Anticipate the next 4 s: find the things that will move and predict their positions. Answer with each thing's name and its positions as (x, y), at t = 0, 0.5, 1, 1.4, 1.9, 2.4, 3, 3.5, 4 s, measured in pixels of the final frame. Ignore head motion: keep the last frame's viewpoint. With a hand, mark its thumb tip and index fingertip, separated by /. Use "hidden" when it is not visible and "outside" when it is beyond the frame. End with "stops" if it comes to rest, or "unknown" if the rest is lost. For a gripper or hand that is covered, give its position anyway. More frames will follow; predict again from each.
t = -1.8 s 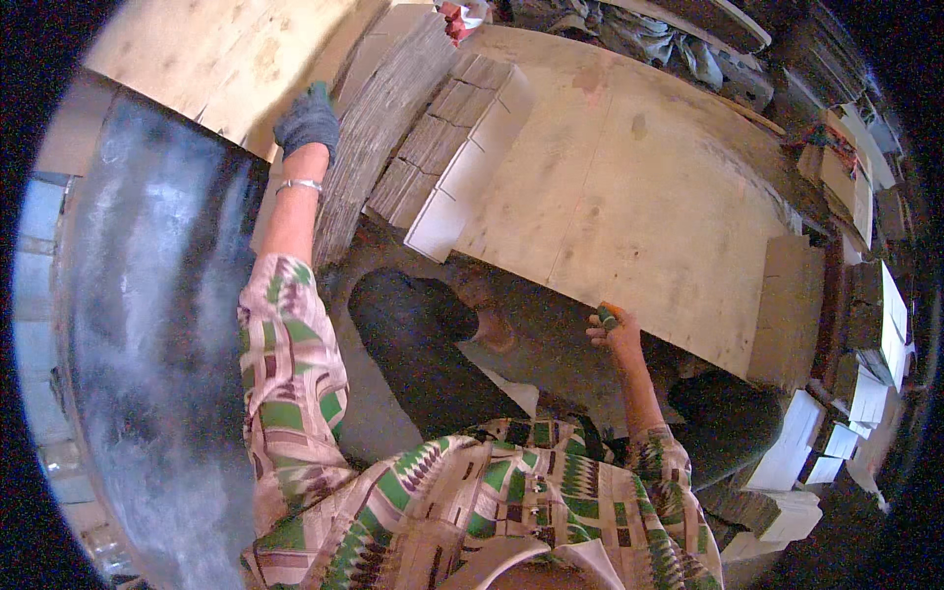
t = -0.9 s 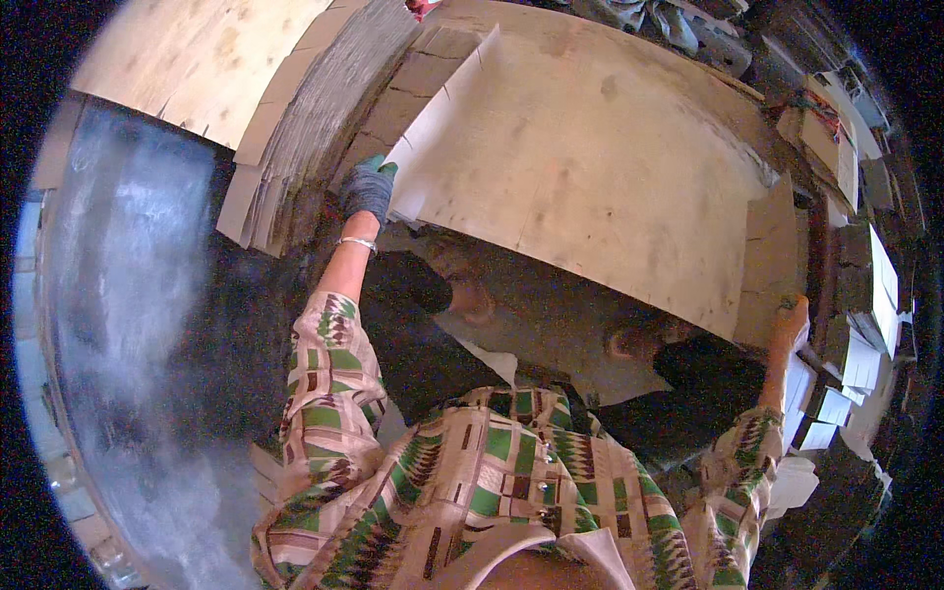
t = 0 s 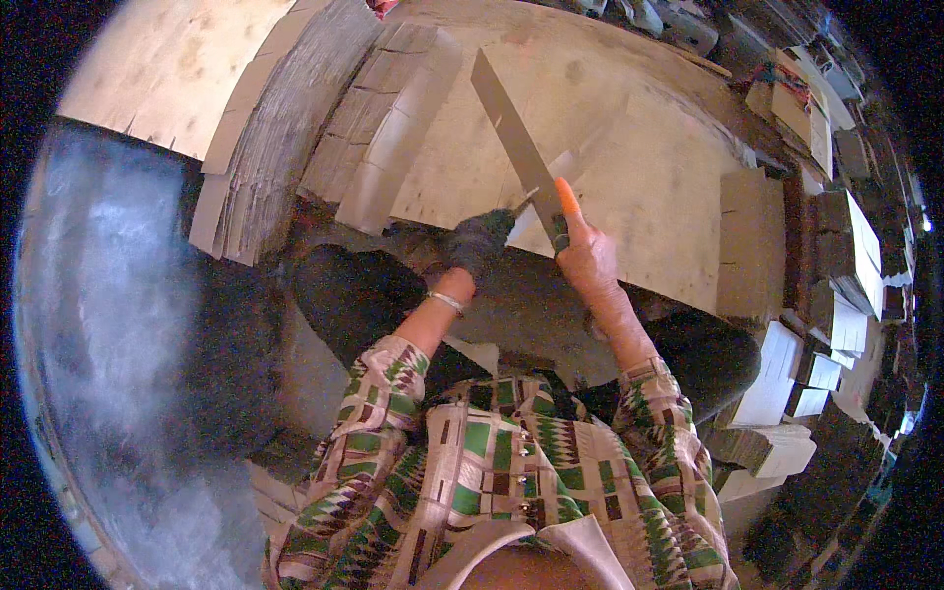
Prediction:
long slotted cardboard strip: (568, 162) (604, 180) (598, 180) (589, 196) (600, 215) (605, 214) (613, 223) (565, 234) (577, 226)
short slotted cardboard strip: (521, 147) (537, 191) (522, 173) (505, 160) (525, 185) (525, 186) (545, 238) (503, 260) (498, 233)
long slotted cardboard strip: (395, 133) (395, 133) (395, 133) (442, 113) (392, 120) (554, 156) (550, 180) (535, 177) (552, 175)
left hand: (507, 222)/(507, 217) (534, 237)/(530, 227) (364, 183)/(344, 156) (392, 163)/(379, 168) (354, 147)/(348, 149) (486, 204)/(484, 196) (517, 192)/(494, 171) (500, 186)/(491, 181) (591, 220)/(580, 185)
right hand: (568, 235)/(563, 180) (573, 262)/(560, 210) (547, 209)/(547, 160) (548, 225)/(542, 162) (558, 234)/(549, 181) (563, 247)/(550, 189) (584, 262)/(580, 212) (556, 260)/(542, 229) (763, 283)/(768, 281)

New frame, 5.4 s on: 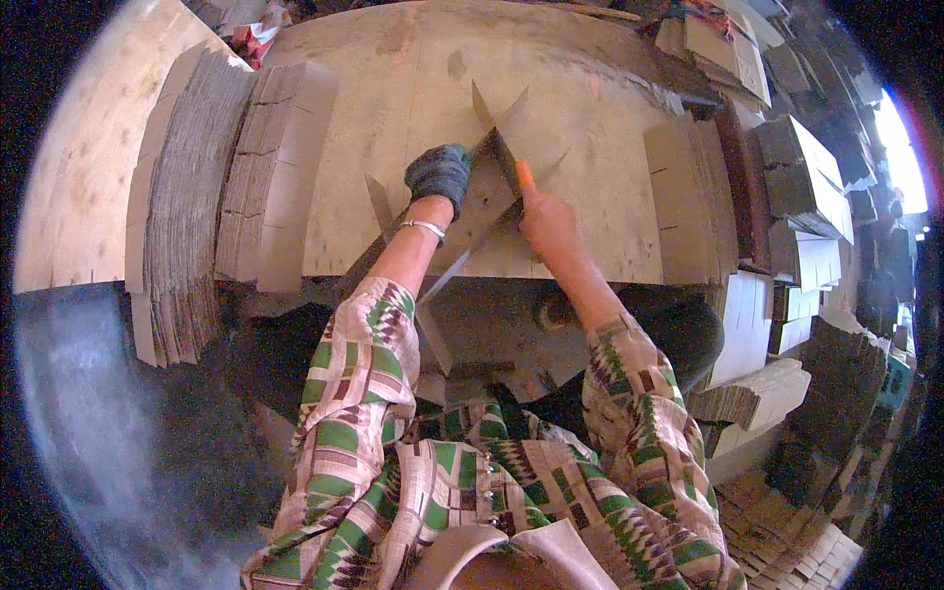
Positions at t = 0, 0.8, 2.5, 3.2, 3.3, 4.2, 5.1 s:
long slotted cardboard strip: (484, 239) (486, 228) (189, 120) hidden hidden hidden hidden
long slotted cardboard strip: (425, 199) (438, 182) hidden hidden hidden hidden hidden
short slotted cardboard strip: (504, 159) (522, 171) hidden hidden hidden hidden hidden
short slotted cardboard strip: (676, 199) (712, 157) hidden hidden hidden hidden hidden
long slotted cardboard strip: hidden hidden (316, 163) (316, 163) (316, 163) (477, 161) (520, 180)
short slotted cardboard strip: hidden hidden (698, 201) (698, 201) (698, 201) (610, 143) (482, 159)
left hand: (464, 157)/(459, 160) (454, 264)/(445, 250) (213, 133)/(206, 123) (307, 227)/(260, 195) (311, 236)/(274, 205) (416, 227)/(409, 220) (448, 232)/(447, 225)
right hand: (538, 217)/(525, 164) (714, 216)/(719, 202) (491, 231)/(487, 220) (649, 226)/(667, 186) (698, 238)/(710, 205) (638, 222)/(643, 206) (540, 247)/(541, 186)

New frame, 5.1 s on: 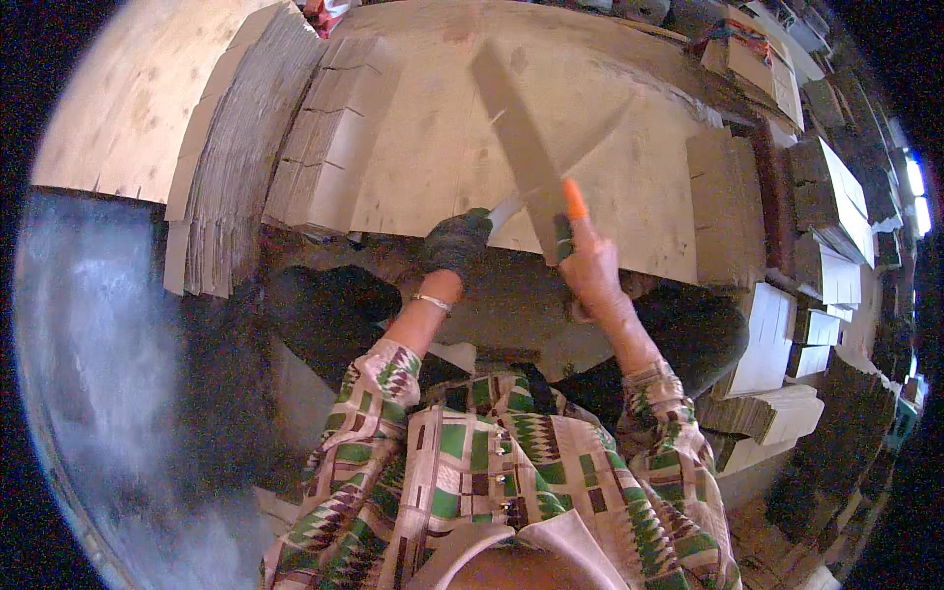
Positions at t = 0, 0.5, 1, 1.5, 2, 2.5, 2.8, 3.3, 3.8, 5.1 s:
long slotted cardboard strip: (558, 174) (570, 184) (567, 183) (537, 190) (565, 215) (558, 229) (537, 239) (547, 216) (515, 211) (525, 230)
short slotted cardboard strip: (524, 147) (505, 189) (482, 177) (444, 155) (481, 213) (522, 252) (492, 259) (480, 245) (447, 240) (447, 240)
long slotted cardboard strip: (354, 136) (354, 136) (354, 136) (396, 154) (503, 169) (513, 174) (498, 174) (498, 168) (462, 178) (463, 193)
short slotted cardboard strip: hidden hidden hidden hidden hidden hidden (718, 202) (715, 204) (649, 146) (556, 133)
left hand: (482, 224)/(481, 218) (508, 238)/(503, 233) (341, 199)/(309, 170) (386, 191)/(382, 185) (458, 207)/(453, 205) (485, 176)/(456, 154) (471, 188)/(462, 184) (519, 195)/(501, 159) (538, 205)/(530, 202) (501, 159)/(497, 168)
right hand: (572, 244)/(577, 182) (556, 255)/(541, 202) (548, 216)/(540, 163) (515, 219)/(499, 163) (520, 243)/(496, 196) (561, 232)/(550, 184) (550, 248)/(535, 221) (727, 235)/(737, 228) (667, 204)/(683, 155) (582, 220)/(594, 163)

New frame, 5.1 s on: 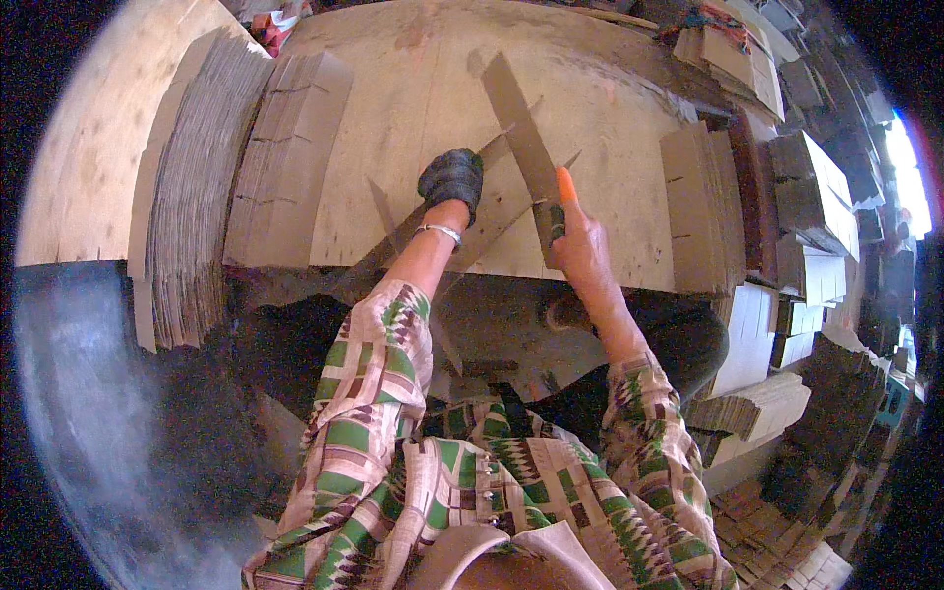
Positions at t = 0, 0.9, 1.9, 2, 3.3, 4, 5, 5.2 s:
long slotted cardboard strip: (494, 239) (494, 239) (494, 239) (494, 239) (498, 229) (500, 233) (491, 238) (510, 206)
short slotted cardboard strip: (527, 147) (523, 165) (531, 179) (531, 175) (531, 175) (531, 175) (531, 175) hidden
short slotted cardboard strip: (690, 206) (690, 206) (690, 206) (690, 206) (493, 164) (488, 168) (484, 211) hidden
left hand: (472, 164)/(469, 172) (474, 161)/(471, 166) (485, 165)/(471, 158) (481, 169)/(461, 154) (492, 252)/(483, 246) (490, 251)/(482, 249) (408, 200)/(365, 187) (495, 235)/(473, 210)
right hand: (557, 225)/(568, 168) (555, 227)/(542, 171) (562, 187)/(558, 140) (588, 186)/(591, 141) (522, 235)/(520, 177) (524, 240)/(517, 182) (586, 222)/(588, 178) (525, 228)/(535, 202)

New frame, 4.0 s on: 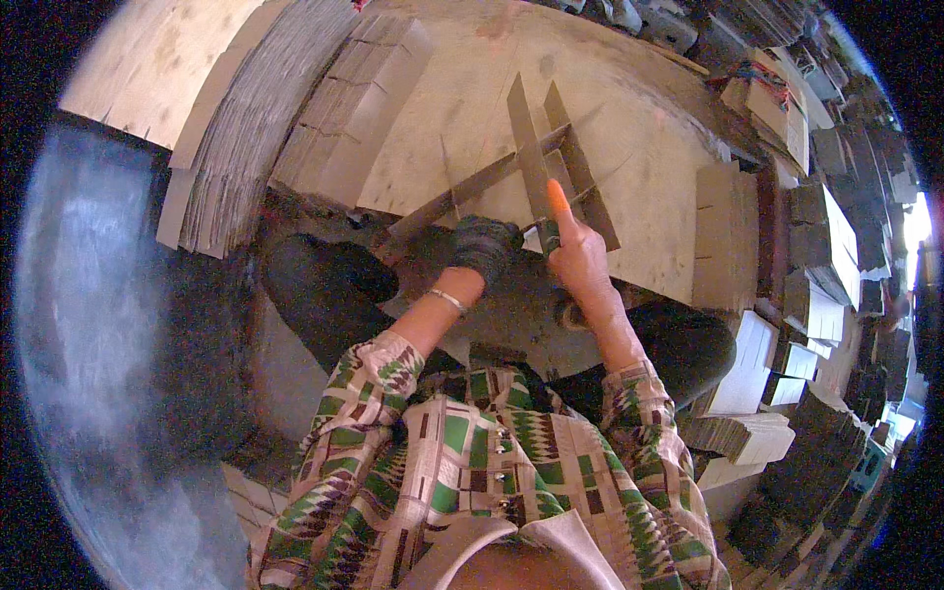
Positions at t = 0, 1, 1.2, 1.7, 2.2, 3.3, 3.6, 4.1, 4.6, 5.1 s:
long slotted cardboard strip: (528, 230) (518, 234) (540, 206) (234, 61) (223, 94) hidden hidden hidden hidden hidden
short slotted cardboard strip: (531, 162) (518, 204) hidden hidden hidden hidden hidden hidden hidden hidden
long slotted cardboard strip: hidden hidden hidden (388, 117) (388, 117) (568, 183) (567, 182) (577, 185) (545, 184) (575, 208)
short slotted cardboard strip: hidden hidden hidden (729, 241) (729, 241) (510, 164) (504, 179) (497, 168) (464, 142) (493, 197)
long slotted cardboard strip: hidden hidden hidden hidden hidden (376, 120) (376, 120) (376, 120) (413, 160) (502, 167)
left hand: (515, 245)/(507, 243) (447, 180)/(406, 160) (523, 230)/(503, 205) (240, 65)/(236, 52) (276, 116)/(237, 92) (488, 229)/(489, 219) (489, 232)/(488, 223) (351, 176)/(320, 143) (416, 176)/(415, 166) (467, 202)/(462, 194)
right hand: (552, 238)/(557, 180) (611, 233)/(618, 191) (551, 231)/(562, 209) (522, 230)/(518, 223) (631, 247)/(643, 220) (548, 241)/(543, 183) (543, 250)/(531, 197) (540, 208)/(534, 155) (519, 219)/(510, 152) (528, 243)/(511, 186)

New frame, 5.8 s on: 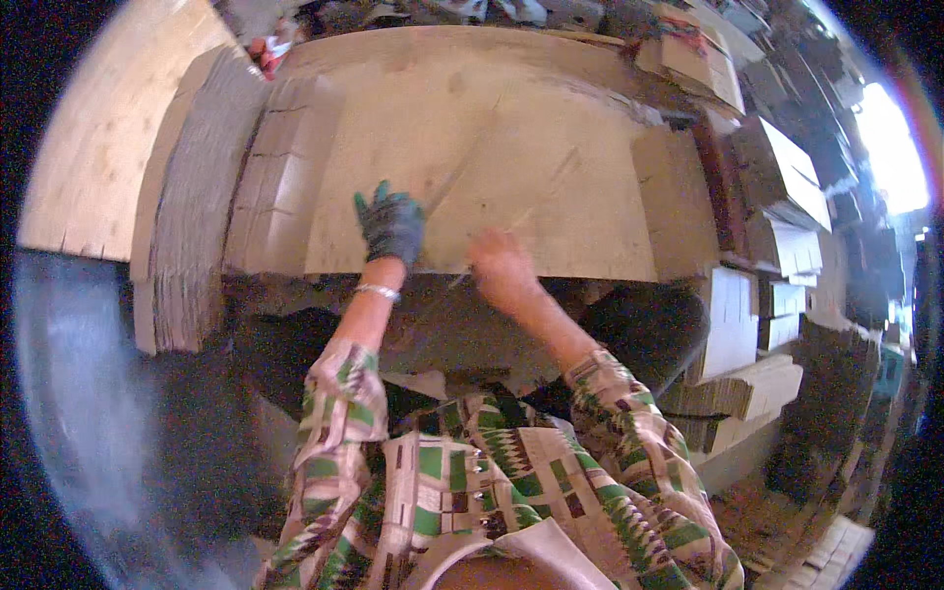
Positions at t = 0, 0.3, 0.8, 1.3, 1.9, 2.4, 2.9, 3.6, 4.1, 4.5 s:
long slotted cardboard strip: (501, 239) (473, 250) (471, 238) (477, 222) (477, 251) (477, 251) (474, 248) (475, 246) (470, 247) (481, 241)
short slotted cardboard strip: (440, 288) (427, 294) (403, 277) (392, 276) (392, 276) (392, 276) (413, 304) (408, 259) stops
long slotted cardboard strip: (431, 204) (434, 205) (425, 204) (408, 206) (411, 216) (423, 216) (423, 206) stops
short slotted cardboard strip: hidden (668, 201) (667, 193) (521, 139) (495, 155) (503, 180) stops
short slotted cardboard strip: hidden hidden hidden (660, 201) (660, 201) (660, 201) (667, 193) (461, 198) (458, 201) (463, 214)
left hand: (419, 215)/(412, 212) (408, 227)/(396, 207) (490, 227)/(473, 200) (490, 222)/(482, 223) (455, 182)/(445, 180) (455, 185)/(439, 170) (457, 236)/(439, 211) (459, 266)/(456, 263) (458, 266)/(456, 265) (449, 241)/(433, 218)
right hand: (489, 273)/(476, 257) (501, 247)/(493, 209) (694, 227)/(698, 222) (546, 213)/(556, 154) (528, 226)/(528, 174) (557, 229)/(562, 181) (704, 233)/(710, 228) (505, 268)/(492, 208) (494, 249)/(477, 193) (508, 256)/(499, 199)

